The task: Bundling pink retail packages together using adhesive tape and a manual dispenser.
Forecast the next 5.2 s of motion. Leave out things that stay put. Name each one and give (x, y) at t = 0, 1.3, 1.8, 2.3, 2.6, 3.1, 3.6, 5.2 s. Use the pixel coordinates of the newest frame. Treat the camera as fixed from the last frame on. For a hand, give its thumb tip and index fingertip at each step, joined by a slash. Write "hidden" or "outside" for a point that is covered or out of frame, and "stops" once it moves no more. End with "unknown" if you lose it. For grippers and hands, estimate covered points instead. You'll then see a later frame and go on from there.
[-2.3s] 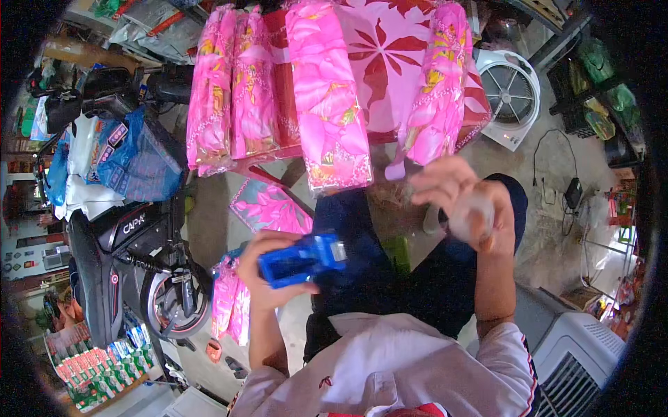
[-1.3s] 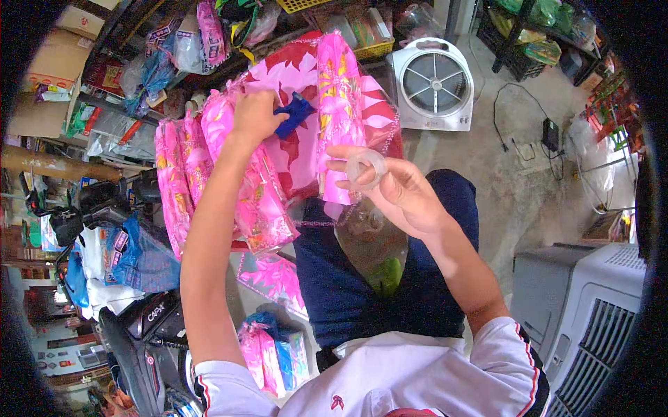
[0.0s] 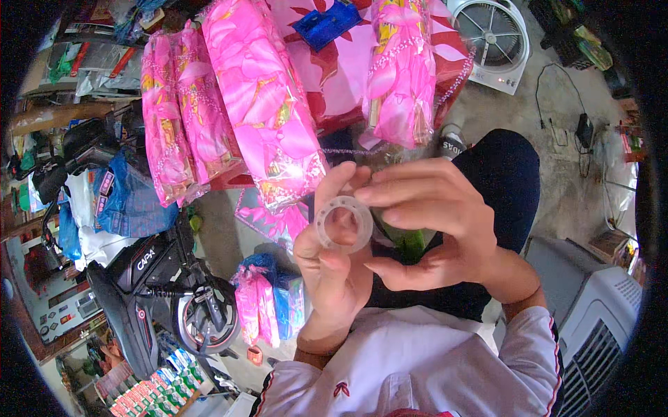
clear tape roll: (343, 224) (361, 255) (364, 255) (368, 254) (368, 255) (366, 260) (341, 259) (270, 275)
left hand: (319, 258)/(354, 228) (325, 314)/(366, 282) (328, 306)/(366, 282) (327, 301)/(368, 285) (325, 301)/(366, 287) (317, 301)/(362, 291) (286, 268)/(345, 272) (291, 271)/(262, 281)
right hand: (370, 257)/(389, 211) (398, 253)/(415, 256) (401, 249)/(421, 250) (407, 250)/(429, 253) (410, 244)/(429, 252) (414, 246)/(429, 257) (400, 249)/(410, 252) (346, 270)/(360, 267)

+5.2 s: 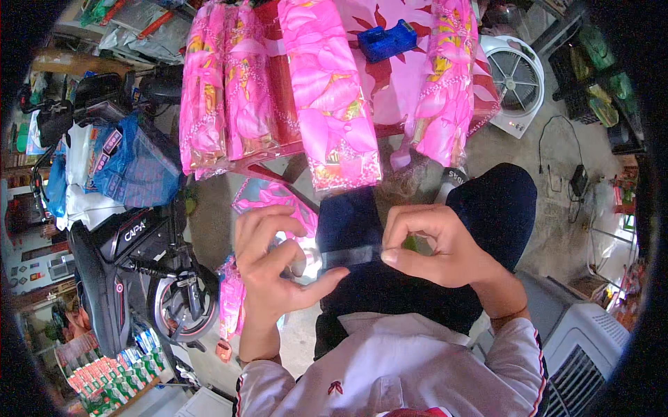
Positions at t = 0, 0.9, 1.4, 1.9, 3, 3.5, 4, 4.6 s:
clear tape roll: (303, 260) (307, 236) (345, 213) (341, 197) (251, 212) (245, 200) (252, 196) (266, 193)
left hand: (324, 258)/(294, 265) (335, 220)/(299, 233) (345, 196)/(339, 203) (334, 190)/(337, 186) (252, 197)/(251, 217) (237, 185)/(245, 203) (244, 182)/(249, 202) (261, 178)/(267, 198)
right hand: (386, 259)/(397, 259) (505, 262)/(508, 254) (502, 270)/(504, 263) (493, 260)/(496, 261) (430, 196)/(442, 202) (389, 180)/(399, 188) (383, 178)/(390, 185) (380, 171)/(385, 185)

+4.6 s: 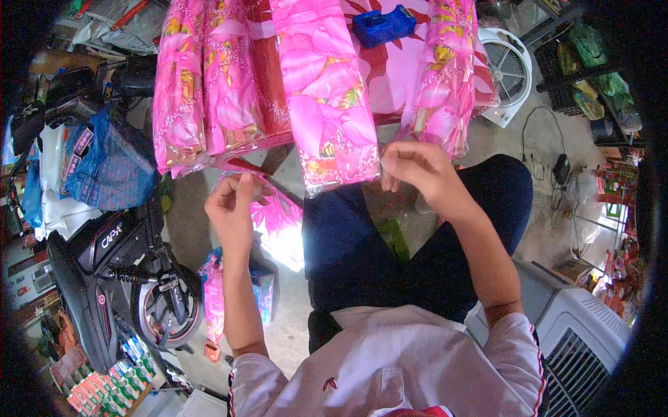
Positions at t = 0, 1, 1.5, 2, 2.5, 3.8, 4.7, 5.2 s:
clear tape roll: (250, 191) hidden hidden hidden hidden (343, 173) (433, 178) (483, 206)
wide pink package bundle: (325, 83) (309, 82) (311, 82) (311, 78) (318, 69) (325, 53) stops
left hand: (245, 174)/(252, 196) (283, 169)/(291, 176) (299, 173)/(301, 160) (299, 177)/(287, 160) (343, 194)/(348, 161) (318, 182)/(329, 172) (320, 183)/(335, 172) (326, 186)/(361, 158)
right hand: (382, 165)/(386, 179) (356, 169)/(348, 172) (316, 191)/(314, 155) (318, 190)/(319, 166) (327, 185)/(322, 162) (345, 178)/(349, 169) (424, 183)/(438, 171) (471, 207)/(484, 195)

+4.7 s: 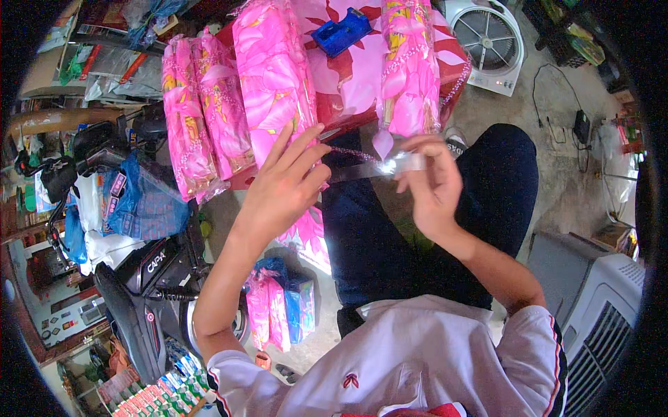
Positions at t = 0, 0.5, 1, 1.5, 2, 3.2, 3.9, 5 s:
clear tape roll: (410, 163) (450, 178) (270, 201) (236, 187) (240, 178) (202, 209) (215, 214) (253, 207)
wide pink package bundle: (274, 83) (276, 86) (257, 79) (238, 76) (276, 100) (267, 96) (270, 100) (281, 105)
left hand: (311, 187)/(318, 176) (319, 189)/(338, 159) (321, 214)/(299, 157) (247, 206)/(236, 189) (229, 178)/(232, 196) (194, 205)/(198, 218) (216, 205)/(212, 226) (267, 201)/(252, 215)
right hand: (404, 169)/(413, 154) (439, 182)/(449, 167) (282, 194)/(274, 171) (245, 200)/(220, 162) (337, 162)/(322, 163) (298, 183)/(296, 162) (304, 183)/(302, 173) (351, 160)/(344, 153)

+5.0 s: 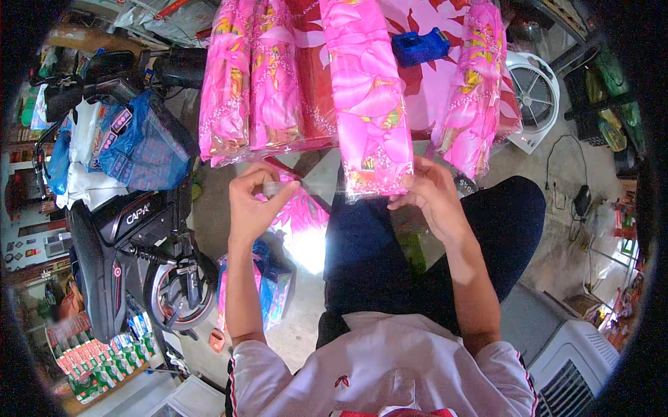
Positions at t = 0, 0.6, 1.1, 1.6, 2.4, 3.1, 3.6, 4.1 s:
blue tape dispenser: (420, 47) (420, 47) (420, 47) (408, 44) (316, 108) (335, 86) (334, 110) (327, 102)
clear tape roll: (274, 189) (276, 190) (275, 179) (275, 179) (286, 186) (306, 178) (306, 183) (298, 179)
wide pink package bundle: (368, 97) (372, 80) (357, 57) stops
left hand: (292, 187)/(271, 196) (288, 185)/(280, 194) (287, 169)/(284, 187) (288, 169)/(285, 186) (299, 176)/(300, 192) (317, 168)/(314, 188) (321, 176)/(321, 186) (309, 170)/(306, 191)
right hand: (402, 174)/(391, 164) (384, 164)/(376, 159) (435, 133)/(437, 111) (423, 59)/(407, 31) (310, 98)/(300, 100) (326, 74)/(325, 73) (338, 101)/(326, 102) (440, 89)/(417, 42)

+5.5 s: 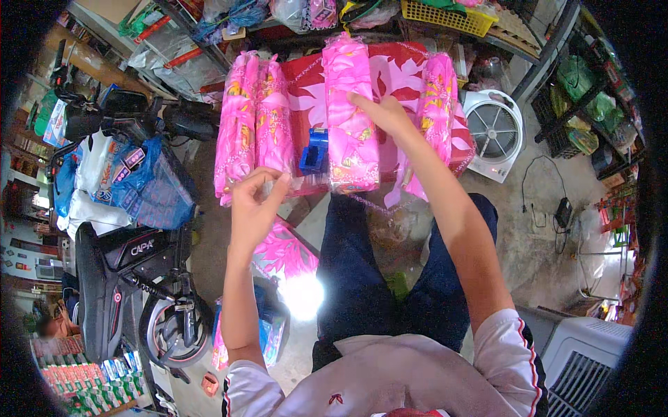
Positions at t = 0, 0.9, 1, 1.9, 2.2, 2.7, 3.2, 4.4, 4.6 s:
clear tape roll: (271, 187) (260, 182) (262, 183) (259, 165) (272, 153) (293, 153) (309, 173) (296, 163) (300, 159)
wide pink package bundle: (352, 113) (313, 109) (316, 109) (366, 101) (390, 97) (360, 58) (328, 73) (318, 89) (318, 89)
left hand: (285, 178)/(282, 195) (273, 174)/(277, 184) (274, 176)/(277, 185) (273, 151)/(276, 170) (281, 139)/(287, 153) (302, 136)/(308, 154) (318, 157)/(327, 178) (302, 149)/(309, 161) (305, 144)/(312, 156)
right hand: (352, 101)/(366, 114) (317, 77)/(311, 84) (318, 78)/(312, 85) (364, 75)/(365, 86) (398, 72)/(393, 79) (362, 35)/(366, 43) (311, 59)/(326, 59) (335, 160)/(330, 151) (332, 182)/(320, 156)

